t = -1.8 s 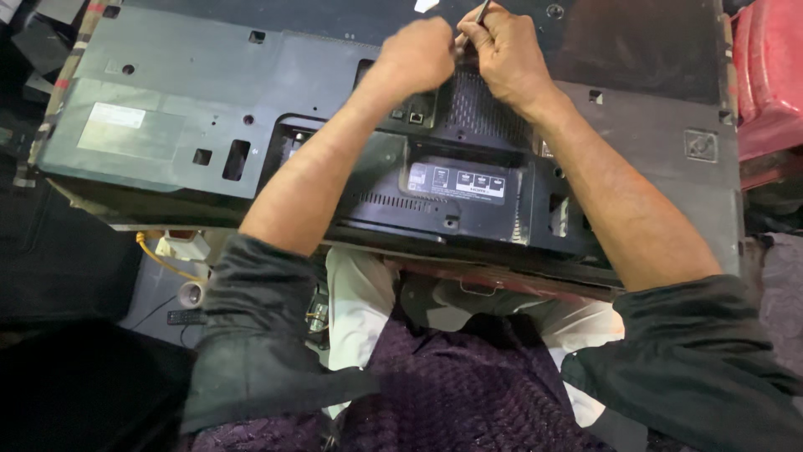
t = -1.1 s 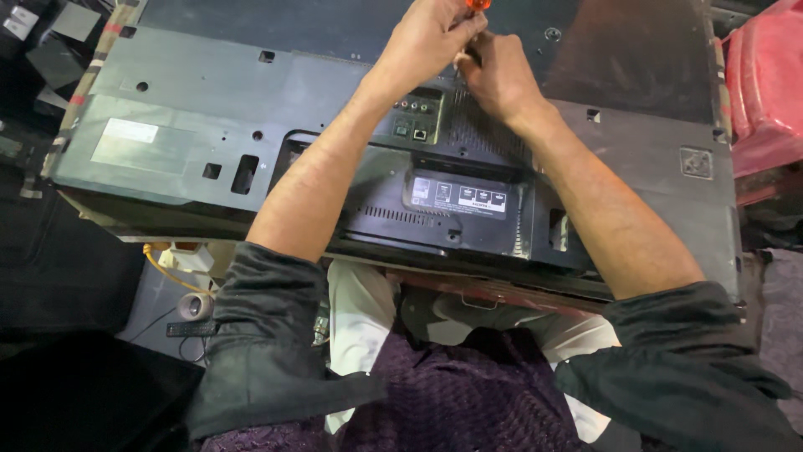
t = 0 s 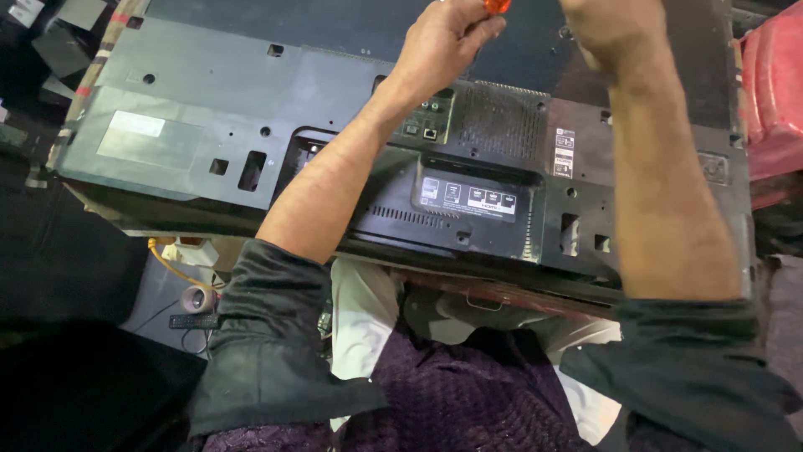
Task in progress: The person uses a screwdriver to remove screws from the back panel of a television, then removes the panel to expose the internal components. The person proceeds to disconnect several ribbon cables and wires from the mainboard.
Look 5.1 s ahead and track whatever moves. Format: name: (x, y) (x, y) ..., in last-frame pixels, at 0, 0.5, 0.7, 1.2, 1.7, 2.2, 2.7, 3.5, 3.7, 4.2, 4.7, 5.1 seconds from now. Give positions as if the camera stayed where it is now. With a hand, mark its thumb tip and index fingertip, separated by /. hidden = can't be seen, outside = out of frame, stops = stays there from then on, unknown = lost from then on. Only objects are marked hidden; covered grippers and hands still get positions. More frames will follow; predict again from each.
orange-handled screwdriver: (493, 13) (485, 26) (485, 24) (485, 21) (485, 17) (480, 20) (476, 24) (474, 24) (475, 27) (474, 20) stops
left hand: (501, 23)/(498, 16) (489, 46)/(475, 49) (476, 41)/(470, 46) (478, 44)/(472, 46) (483, 48)/(471, 54) (480, 58)/(468, 63) (481, 51)/(469, 60) (482, 56)/(465, 61) (480, 61)/(458, 68) (475, 67)/(451, 75) (467, 68)/(467, 62) (466, 67)/(461, 61)

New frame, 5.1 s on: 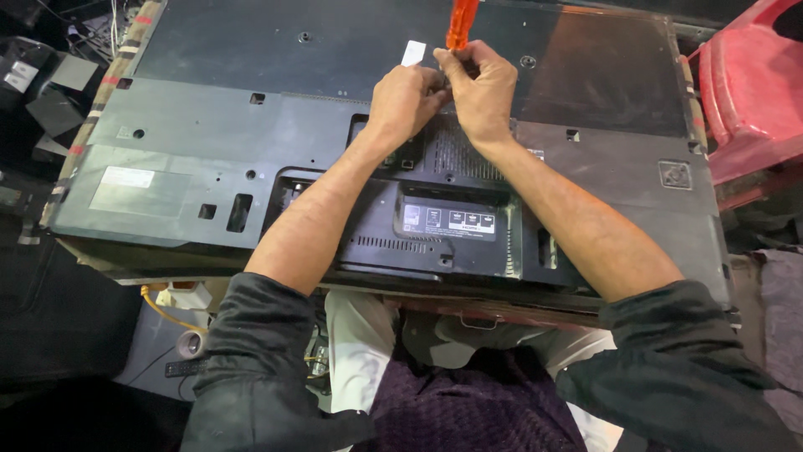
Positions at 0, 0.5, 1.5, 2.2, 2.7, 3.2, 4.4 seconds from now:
orange-handled screwdriver: (455, 48) (455, 46) (480, 14) outside (529, 59) (519, 72) (401, 31)
left hand: (448, 91)/(443, 87) (443, 94)/(444, 85) (444, 71)/(442, 77) (469, 85)/(461, 88) (417, 33)/(416, 61) (411, 37)/(425, 71) (392, 18)/(407, 40)
right hand: (438, 52)/(445, 60) (442, 49)/(443, 56) (472, 0)/(464, 14) outside (519, 68)/(527, 60) (523, 72)/(524, 70) (409, 37)/(410, 38)

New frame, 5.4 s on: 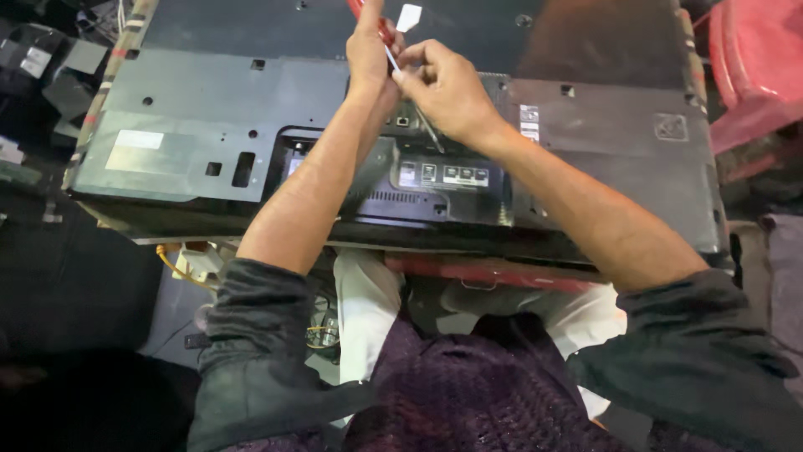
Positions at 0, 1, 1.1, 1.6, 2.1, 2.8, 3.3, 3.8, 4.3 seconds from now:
orange-handled screwdriver: (389, 53) outside outside (763, 308) (685, 296) (642, 300) (681, 300) (770, 430) (770, 430)
left hand: outside/(384, 26) outside outside outside/(791, 300) (720, 276)/(704, 273) (692, 290)/(685, 288) (746, 337)/(744, 333) (575, 329)/(571, 311) (395, 291)/(394, 246)
right hand: (404, 73)/(406, 61) outside outside (776, 298)/(757, 286) (700, 263)/(684, 283) (643, 284)/(651, 281) (710, 280)/(713, 283) (724, 296)/(749, 268) (535, 309)/(532, 268)

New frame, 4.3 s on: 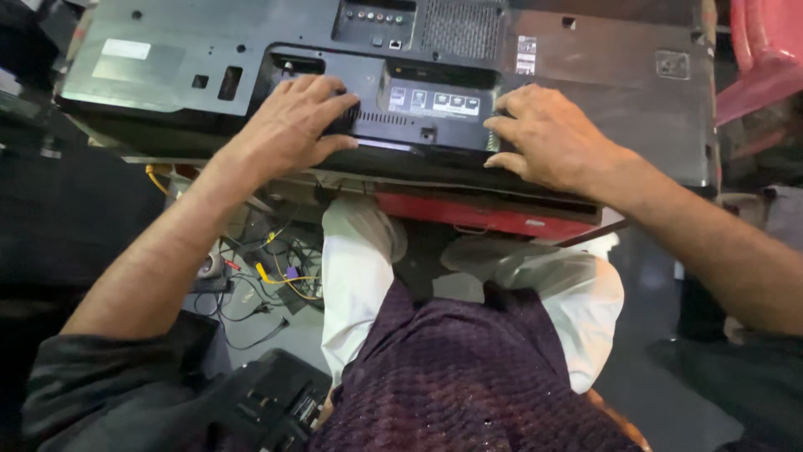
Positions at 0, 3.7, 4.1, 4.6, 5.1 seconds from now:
black plastic TV back panel: (383, 69) outside (706, 226) (638, 187) hidden
right hand: (490, 165)/(490, 124) outside (684, 240)/(711, 231) (620, 195)/(636, 204) (603, 175)/(616, 181)

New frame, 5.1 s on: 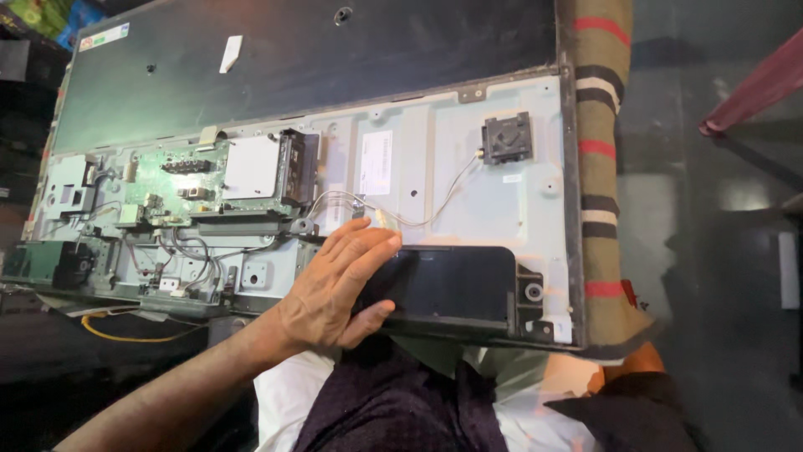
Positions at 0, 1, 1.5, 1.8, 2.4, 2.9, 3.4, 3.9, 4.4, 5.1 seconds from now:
thin wire harness with white connector: (163, 249) (163, 249) (163, 249) (163, 249) (157, 237) (160, 224) (163, 223) (159, 221) (165, 217) (159, 219)
left hand: (391, 304)/(392, 240) (391, 315)/(387, 261) (89, 282)/(87, 278) (68, 256)/(69, 255) (86, 241)/(85, 238) (88, 227)/(82, 217) (98, 228)/(93, 216) (93, 222)/(90, 218) (97, 227)/(89, 217) (95, 226)/(82, 216)
right hand: (568, 240)/(587, 246) (588, 199)/(601, 200) (188, 254)/(195, 246) (109, 253)/(129, 240) (99, 244)/(111, 240) (106, 236)/(115, 232) (104, 236)/(112, 234) (98, 224)/(104, 211) (114, 219)/(120, 208) (102, 220)/(106, 210)

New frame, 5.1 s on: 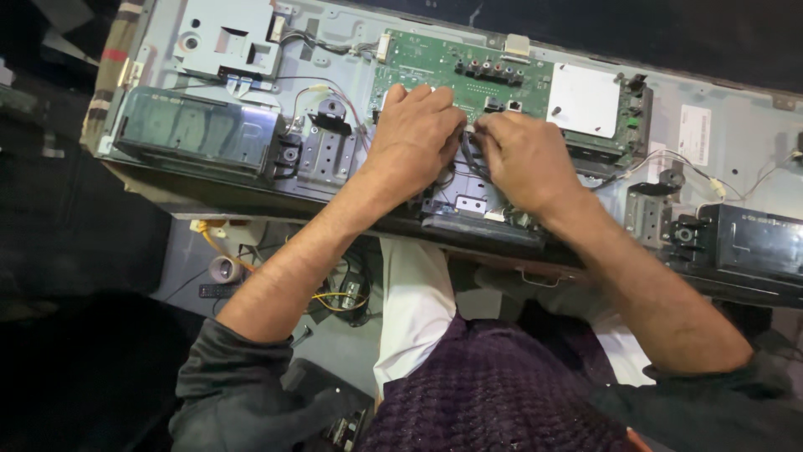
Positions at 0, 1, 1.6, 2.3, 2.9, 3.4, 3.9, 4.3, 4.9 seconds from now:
thin wire harness with white connector: (462, 146) (444, 136) (445, 128) (446, 127) (447, 127) (446, 127) (448, 126) stops
left hand: (459, 140)/(460, 125) (455, 145)/(435, 144) (453, 129)/(439, 131) (455, 128)/(440, 129) (456, 130)/(442, 131) (454, 130)/(441, 131) (457, 129)/(444, 130) (458, 127)/(445, 129) (460, 122)/(447, 124)
right hand: (478, 136)/(478, 125) (464, 132)/(463, 123) (472, 119)/(467, 109) (473, 123)/(467, 110) (472, 124)/(467, 109) (470, 124)/(466, 110) (473, 122)/(469, 108) (475, 120)/(470, 107) (478, 115)/(473, 100)

